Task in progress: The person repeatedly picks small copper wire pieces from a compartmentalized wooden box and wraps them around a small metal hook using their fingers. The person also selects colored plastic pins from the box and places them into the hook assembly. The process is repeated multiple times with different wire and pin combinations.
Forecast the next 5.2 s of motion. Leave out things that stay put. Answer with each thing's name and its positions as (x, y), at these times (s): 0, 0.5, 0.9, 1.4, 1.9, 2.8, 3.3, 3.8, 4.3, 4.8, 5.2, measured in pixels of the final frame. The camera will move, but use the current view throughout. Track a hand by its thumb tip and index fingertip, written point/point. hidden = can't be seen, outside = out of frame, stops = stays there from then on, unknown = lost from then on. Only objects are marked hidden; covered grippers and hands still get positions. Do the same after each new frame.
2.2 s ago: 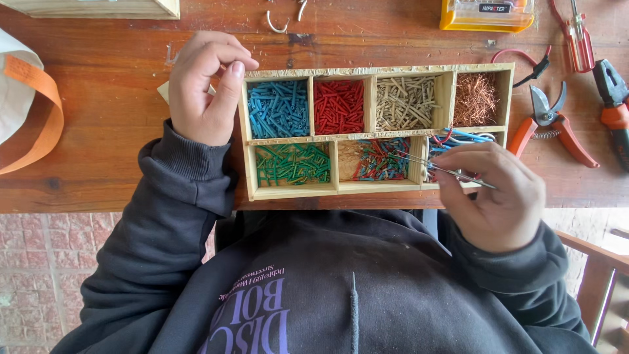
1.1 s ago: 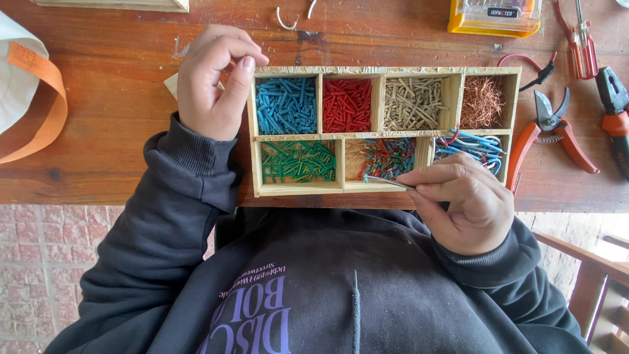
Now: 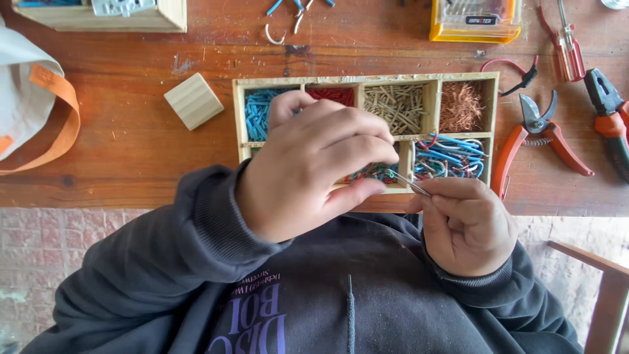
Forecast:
metal tweezers: (415, 186) (480, 156) (500, 146) (492, 126) hidden hidden hidden (485, 115) (484, 115) hidden hidden
small bent green insulated wire piece: (390, 173) (439, 142) (484, 115) (485, 121) (481, 120) hidden hidden (483, 104) (481, 108) hidden hidden
left hand: (386, 176)/(390, 160) (466, 108)/(473, 116) (468, 113)/(482, 106) (480, 114)/(487, 116) (476, 109)/(482, 108) (490, 92)/(482, 104) (479, 85)/(477, 103) (482, 94)/(481, 93) (477, 102)/(475, 103) (467, 103)/(464, 104) (461, 101)/(456, 102)
right hand: (430, 198)/(443, 208) (489, 172)/(505, 176) (517, 155)/(498, 141) (516, 139)/(502, 126) (513, 135)/(497, 118) (503, 138)/(486, 118) (531, 132)/(514, 113) (493, 124)/(490, 109) (490, 118)/(486, 109) (492, 121)/(472, 107) (488, 122)/(468, 105)

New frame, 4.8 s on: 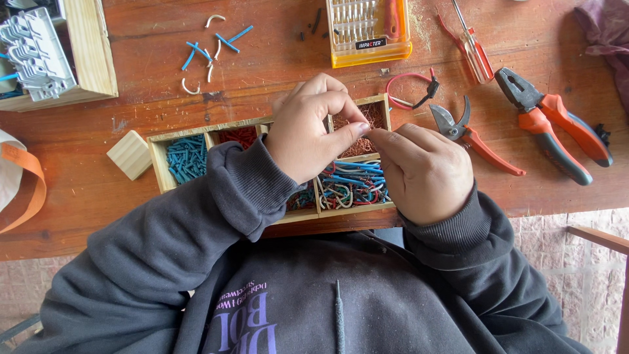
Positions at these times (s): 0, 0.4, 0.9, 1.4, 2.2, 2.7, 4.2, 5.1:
left hand: (366, 126)/(362, 128) (363, 124)/(358, 126) (359, 114)/(348, 119) (357, 114)/(347, 119) (361, 116)/(349, 119) (355, 109)/(351, 115) (358, 114)/(356, 119) (359, 112)/(347, 115)
right hand: (385, 142)/(365, 131) (385, 142)/(363, 129) (384, 146)/(365, 137) (373, 138)/(366, 123) (371, 134)/(357, 124) (378, 142)/(368, 141) (371, 131)/(362, 129) (374, 130)/(372, 132)

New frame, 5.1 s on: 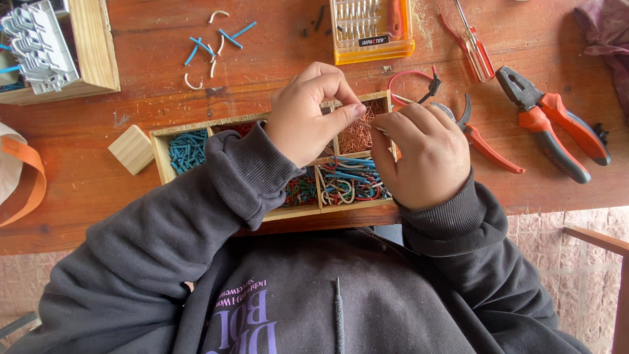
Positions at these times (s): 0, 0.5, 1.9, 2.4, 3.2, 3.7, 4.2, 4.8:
metal tweezers: (379, 129) hidden (377, 130) (389, 134) (381, 131) (376, 129) (367, 122) (373, 124)
right hand: (376, 126)/(375, 128) (373, 122)/(371, 126) (372, 126)/(373, 126) (387, 131)/(387, 133) (372, 130)/(368, 132) (376, 128)/(375, 128) (375, 124)/(377, 135) (382, 127)/(381, 129)

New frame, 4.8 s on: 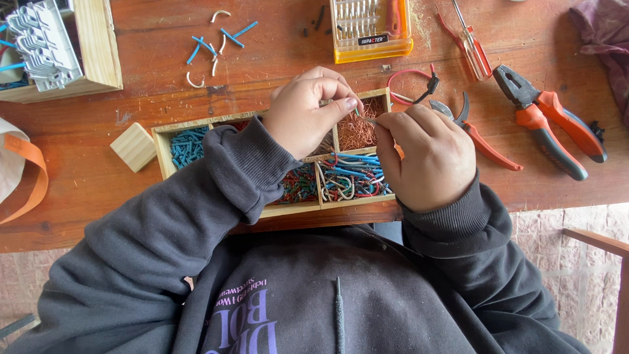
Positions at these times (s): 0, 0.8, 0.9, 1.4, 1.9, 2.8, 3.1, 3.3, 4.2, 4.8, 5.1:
metal tweezers: (372, 121) (369, 120) (369, 120) (370, 120) (367, 121) (366, 121) (376, 126) (382, 131) (395, 129) (381, 135) (379, 134)
small bent green insulated wire piece: (357, 111) (361, 116) (361, 116) (362, 117) (363, 117) (362, 117) (362, 119) (362, 119) (358, 113) (372, 130) (372, 130)
left hand: (356, 99)/(356, 107) (363, 107)/(356, 115) (364, 109)/(358, 114) (360, 112)/(361, 113) (360, 110)/(359, 113) (360, 112)/(359, 113) (359, 121)/(358, 117) (358, 123)/(359, 117) (364, 113)/(353, 115) (370, 119)/(365, 127) (367, 117)/(365, 126)
right hand: (381, 124)/(381, 126) (378, 121)/(380, 130) (378, 120)/(381, 132) (377, 122)/(379, 126) (375, 125)/(375, 132) (375, 124)/(373, 132) (385, 125)/(381, 129) (385, 130)/(382, 130) (392, 128)/(387, 118) (395, 138)/(387, 132) (393, 140)/(385, 131)

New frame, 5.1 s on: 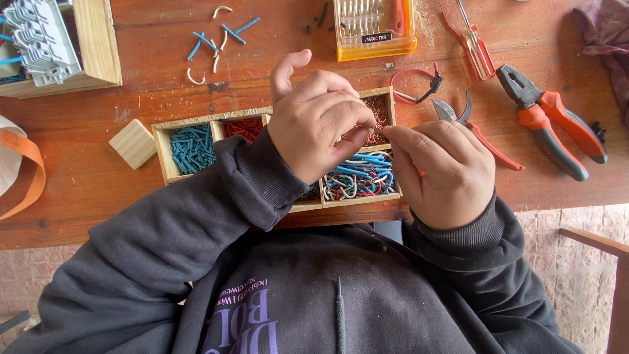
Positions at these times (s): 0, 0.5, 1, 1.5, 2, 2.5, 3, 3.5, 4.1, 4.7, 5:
metal tweezers: (381, 132) hidden hidden hidden hidden hidden hidden (400, 135) (369, 122) (374, 122) (364, 129)
small bent green insulated wire piece: (374, 128) hidden hidden hidden hidden hidden hidden hidden (360, 115) (357, 113) (331, 115)
left hand: (370, 114)/(368, 123) (372, 109)/(368, 124) (374, 104)/(366, 125) (378, 110)/(374, 123) (383, 110)/(379, 115) (384, 103)/(383, 115) (373, 99)/(371, 112) (369, 107)/(362, 114) (362, 106)/(357, 112) (359, 100)/(356, 112) (328, 113)/(323, 117)
right hand: (396, 138)/(388, 129) (397, 137)/(386, 128) (394, 134)/(378, 132) (384, 137)/(383, 142) (389, 134)/(388, 137) (392, 135)/(386, 137) (384, 133)/(379, 132) (397, 133)/(393, 125) (377, 123)/(376, 122) (379, 123)/(376, 121) (370, 132)/(367, 125)

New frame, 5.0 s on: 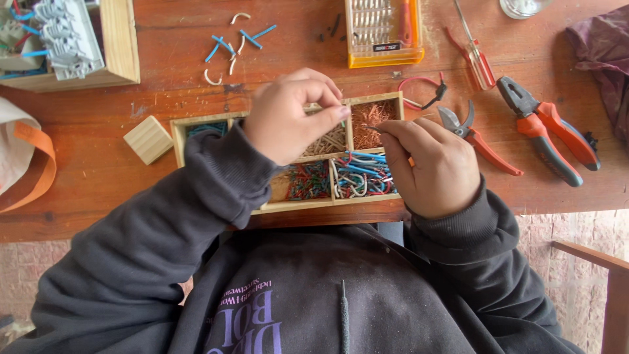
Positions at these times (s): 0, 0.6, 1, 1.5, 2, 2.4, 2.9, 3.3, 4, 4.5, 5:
metal tweezers: (376, 130) (357, 159) (369, 163) (342, 174) (329, 171) (330, 175) (297, 197) (258, 185) (336, 178) (327, 178) (324, 179)
small bent green insulated wire piece: (345, 116) (226, 185) hidden hidden hidden hidden hidden hidden hidden hidden hidden
short green insulation piece: hidden hidden hidden hidden hidden (311, 176) (281, 196) (233, 185) hidden hidden hidden
left hand: (342, 114)/(337, 118) (225, 185)/(222, 182) (168, 165)/(184, 166) (140, 117)/(171, 119) (158, 116)/(182, 119) (160, 116)/(184, 119) (161, 118)/(183, 120) (161, 118)/(183, 121) (168, 117)/(189, 121) stops
right hand: (383, 132)/(379, 126) (367, 164)/(356, 152) (377, 168)/(373, 158) (343, 170)/(334, 170) (329, 168)/(330, 168) (342, 171)/(337, 170) (306, 200)/(304, 193) (272, 182)/(260, 173) (349, 185)/(342, 176) (343, 173)/(333, 179) (333, 176)/(337, 182)

